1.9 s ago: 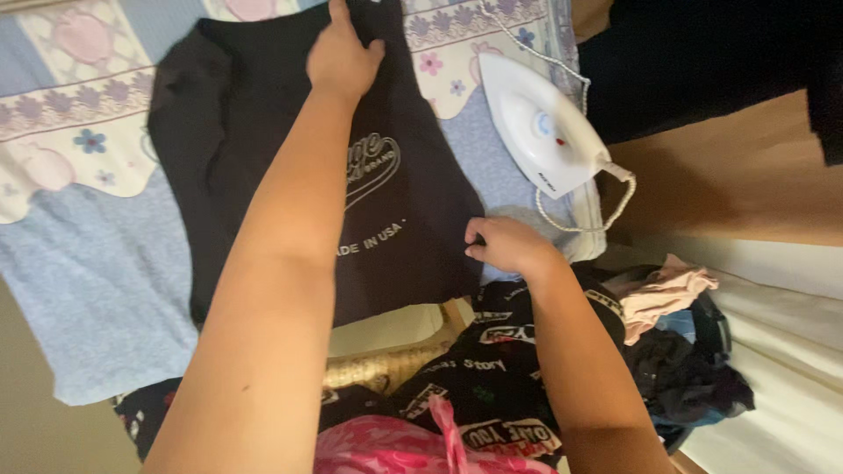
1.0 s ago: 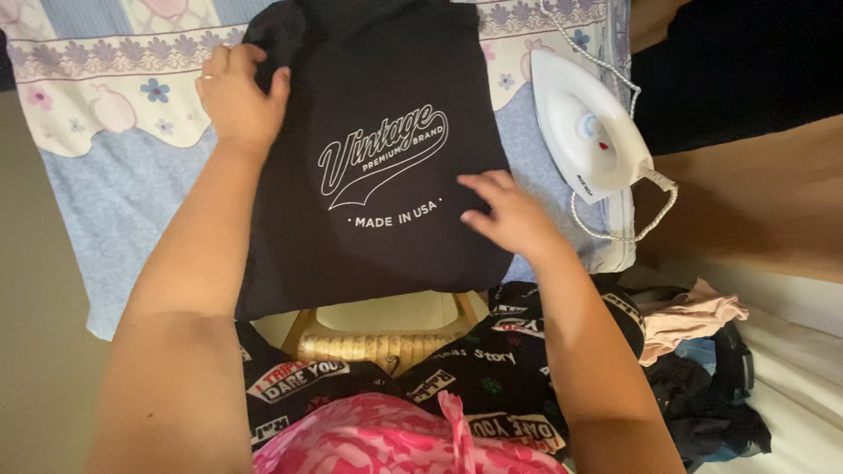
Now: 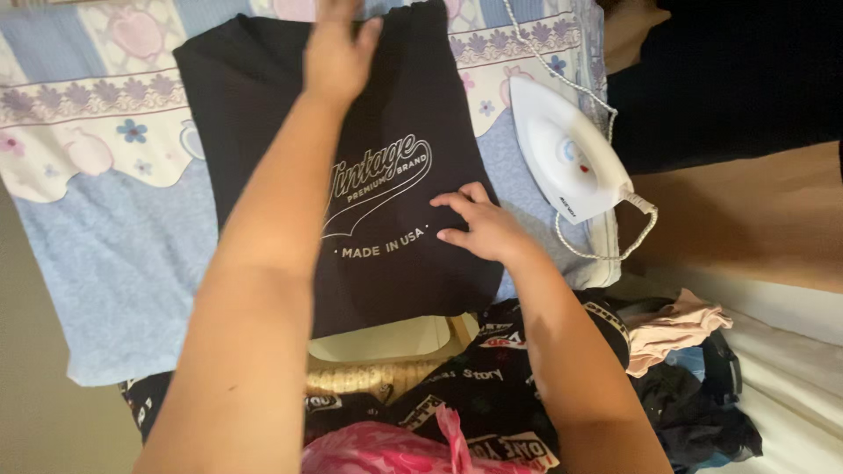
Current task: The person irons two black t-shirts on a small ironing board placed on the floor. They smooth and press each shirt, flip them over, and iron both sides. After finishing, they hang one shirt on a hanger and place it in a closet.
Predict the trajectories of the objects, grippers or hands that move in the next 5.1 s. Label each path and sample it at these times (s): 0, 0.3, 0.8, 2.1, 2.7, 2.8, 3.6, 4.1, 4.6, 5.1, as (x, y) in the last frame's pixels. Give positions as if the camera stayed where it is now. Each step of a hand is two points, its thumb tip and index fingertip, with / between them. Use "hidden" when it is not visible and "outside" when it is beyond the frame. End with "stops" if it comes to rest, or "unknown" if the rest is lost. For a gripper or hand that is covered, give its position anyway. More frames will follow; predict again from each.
black sleeveless printed t-shirt: (345, 174) (363, 170) (342, 184) (347, 193) (348, 203) (348, 204) (349, 196) (344, 171) (354, 159) (358, 152)
left hand: (372, 27)/(358, 1) (377, 17)/(377, 12) (270, 196)/(261, 182) (195, 299)/(182, 304) (193, 313)/(155, 299) (225, 336)/(191, 305) (150, 328)/(169, 292) (163, 293)/(147, 286) (229, 87)/(200, 77) outside
right hand: (441, 236)/(435, 202) (437, 239)/(430, 205) (450, 232)/(444, 212) (509, 258)/(510, 243) (525, 264)/(526, 249) (517, 271)/(514, 249) (543, 237)/(530, 219) (508, 241)/(522, 214) (477, 230)/(475, 192) (470, 218)/(470, 169)

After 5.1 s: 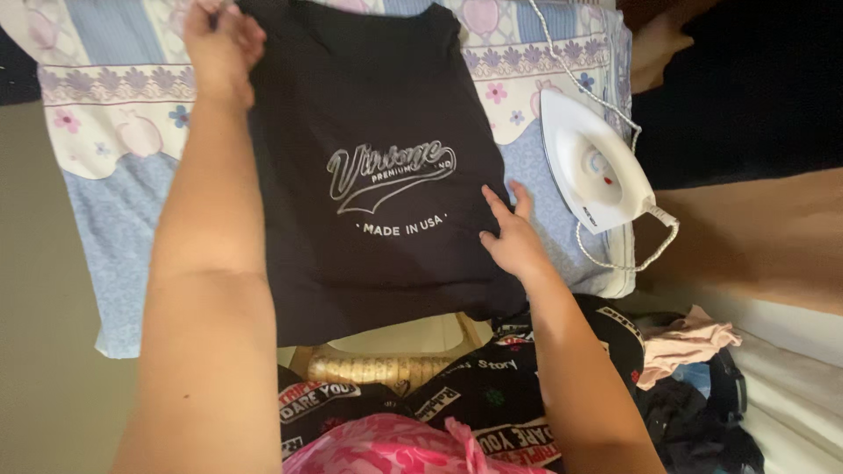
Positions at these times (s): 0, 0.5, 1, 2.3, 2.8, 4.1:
black sleeveless printed t-shirt: (375, 169) (382, 169) (406, 156) (351, 178) (329, 175) (329, 175)
white electric iron: (593, 163) (593, 163) (593, 163) (593, 163) (593, 163) (338, 161)
left hand: (235, 8)/(230, 11) (457, 60)/(423, 10) (468, 30)/(461, 2) (208, 304)/(182, 284) (304, 279)/(279, 241) (313, 252)/(270, 213)
right hand: (484, 237)/(486, 189) (488, 237)/(484, 201) (506, 221)/(512, 186) (520, 303)/(519, 296) (469, 262)/(483, 212) (334, 165)/(300, 120)

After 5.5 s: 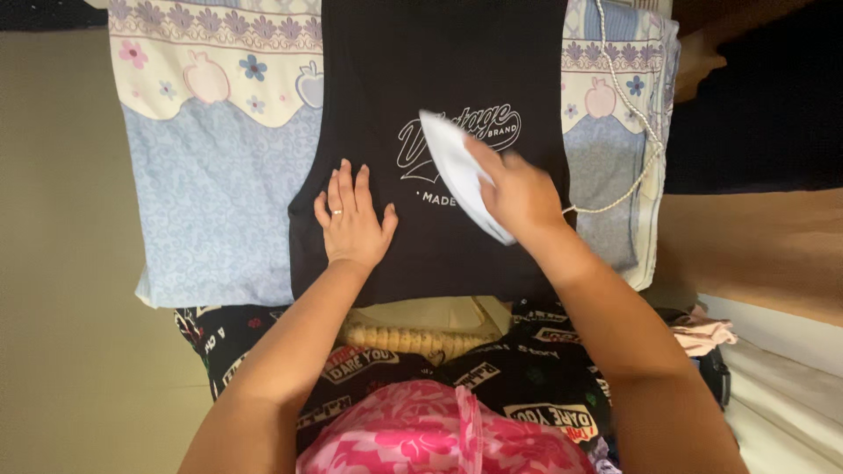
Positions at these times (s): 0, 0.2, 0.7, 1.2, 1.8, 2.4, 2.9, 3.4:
white electric iron: (472, 176) (428, 101) (416, 83) (480, 256) (483, 210) (431, 172) (416, 240) (533, 244)
left hand: (390, 209)/(361, 169) (390, 212)/(361, 171) (389, 210)/(359, 169) (381, 209)/(351, 172) (347, 204)/(317, 184) (321, 207)/(315, 207) (323, 209)/(317, 203) (370, 204)/(377, 175)
right hand: (485, 182)/(470, 141) (441, 96)/(423, 47) (425, 73)/(403, 19) (503, 263)/(474, 233) (500, 218)/(475, 188) (452, 170)/(419, 140) (435, 250)/(394, 233) (547, 250)/(534, 211)

